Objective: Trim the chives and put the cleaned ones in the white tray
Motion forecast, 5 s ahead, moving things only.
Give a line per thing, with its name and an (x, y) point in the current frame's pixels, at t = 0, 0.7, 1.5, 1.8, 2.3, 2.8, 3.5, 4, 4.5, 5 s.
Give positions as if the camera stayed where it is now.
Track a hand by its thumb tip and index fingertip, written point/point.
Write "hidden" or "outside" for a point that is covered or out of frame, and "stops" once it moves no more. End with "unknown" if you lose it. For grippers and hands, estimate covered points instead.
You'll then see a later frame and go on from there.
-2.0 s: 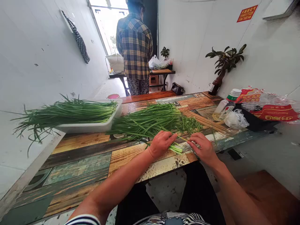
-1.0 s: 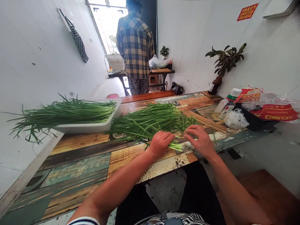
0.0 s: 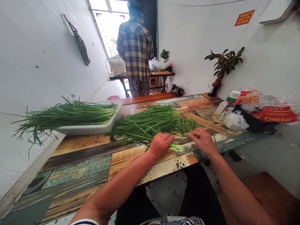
right hand: (190, 134)/(188, 134) (190, 132)/(190, 128) (195, 119)/(198, 123) (191, 127)/(195, 131) (181, 138)/(179, 141) (187, 131)/(185, 139) (180, 139)/(181, 143) (179, 140)/(180, 144) (184, 132)/(184, 135) (179, 122)/(179, 122)

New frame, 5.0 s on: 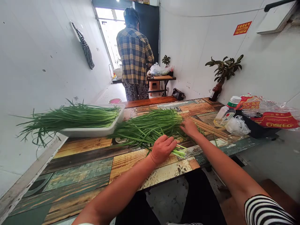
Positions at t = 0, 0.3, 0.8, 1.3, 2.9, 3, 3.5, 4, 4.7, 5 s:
left hand: (178, 146)/(176, 144) (178, 146)/(174, 145) (173, 142)/(176, 138) (171, 139)/(172, 137) (170, 139)/(170, 139) (169, 139)/(170, 139) (174, 140)/(174, 137) (170, 141)/(170, 142) (172, 142)/(173, 141) (173, 142)/(174, 140)
right hand: (180, 127)/(181, 126) (180, 128)/(179, 127) (185, 132)/(183, 133) (185, 130)/(183, 133) (192, 134)/(191, 132) (188, 140)/(187, 138) (183, 136)/(184, 138) (179, 138)/(180, 138) stops

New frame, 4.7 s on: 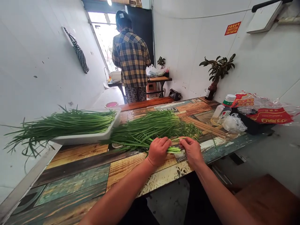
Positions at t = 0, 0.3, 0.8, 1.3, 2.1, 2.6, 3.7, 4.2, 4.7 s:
right hand: (179, 139)/(178, 139) (179, 138)/(178, 139) (185, 133)/(184, 136) (181, 139)/(179, 140) (183, 139)/(183, 142) (186, 138)/(183, 138) (174, 146)/(183, 151) (184, 146)/(192, 152) (190, 140)/(194, 146)

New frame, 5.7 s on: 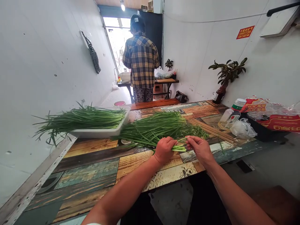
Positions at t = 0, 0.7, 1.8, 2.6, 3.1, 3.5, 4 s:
bunch of green chives: (154, 144) (151, 143) (92, 97) outside (83, 119) (83, 119) (88, 119)
left hand: (177, 143)/(177, 143) (172, 138)/(174, 135) (18, 47)/(36, 61) (90, 84)/(80, 84) (115, 117)/(117, 112) (107, 119)/(112, 112) (110, 121)/(113, 120)
right hand: (187, 138)/(186, 138) (189, 138)/(185, 138) (159, 134)/(159, 124) stops

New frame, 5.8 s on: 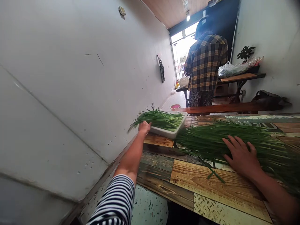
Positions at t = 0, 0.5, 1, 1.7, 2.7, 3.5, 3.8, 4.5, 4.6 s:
right hand: (225, 152)/(222, 140) (225, 151)/(222, 139) (221, 153)/(221, 138) (279, 150)/(276, 149) (279, 177)/(273, 174) (285, 187)/(277, 181) outside (271, 177)/(267, 177) (265, 177)/(266, 181)

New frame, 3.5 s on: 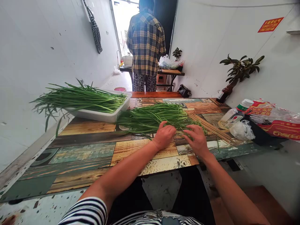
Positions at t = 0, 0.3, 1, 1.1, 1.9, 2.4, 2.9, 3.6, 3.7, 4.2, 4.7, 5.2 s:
small bunch of green chives: (155, 130) (154, 129) (155, 130) (155, 130) (153, 130) (153, 130) (153, 130) (153, 134) stops
left hand: (175, 131)/(175, 133) (174, 131)/(174, 133) (174, 131)/(174, 132) (174, 132)/(174, 133) (174, 130)/(174, 130) (173, 130)/(173, 130) (174, 131)/(173, 132) (174, 138)/(172, 139) (173, 141)/(173, 142) (175, 134)/(177, 132) (177, 135)/(178, 135) (176, 136)/(176, 135)
right hand: (185, 134)/(183, 132) (193, 130)/(191, 129) (181, 131)/(179, 132) (179, 132)/(179, 134) (179, 133)/(177, 134) (194, 125)/(195, 125) (178, 132)/(176, 133) (190, 116)/(189, 117) (189, 116)/(188, 117) (188, 124)/(186, 124) (183, 135)/(181, 133) (183, 133)/(182, 133)

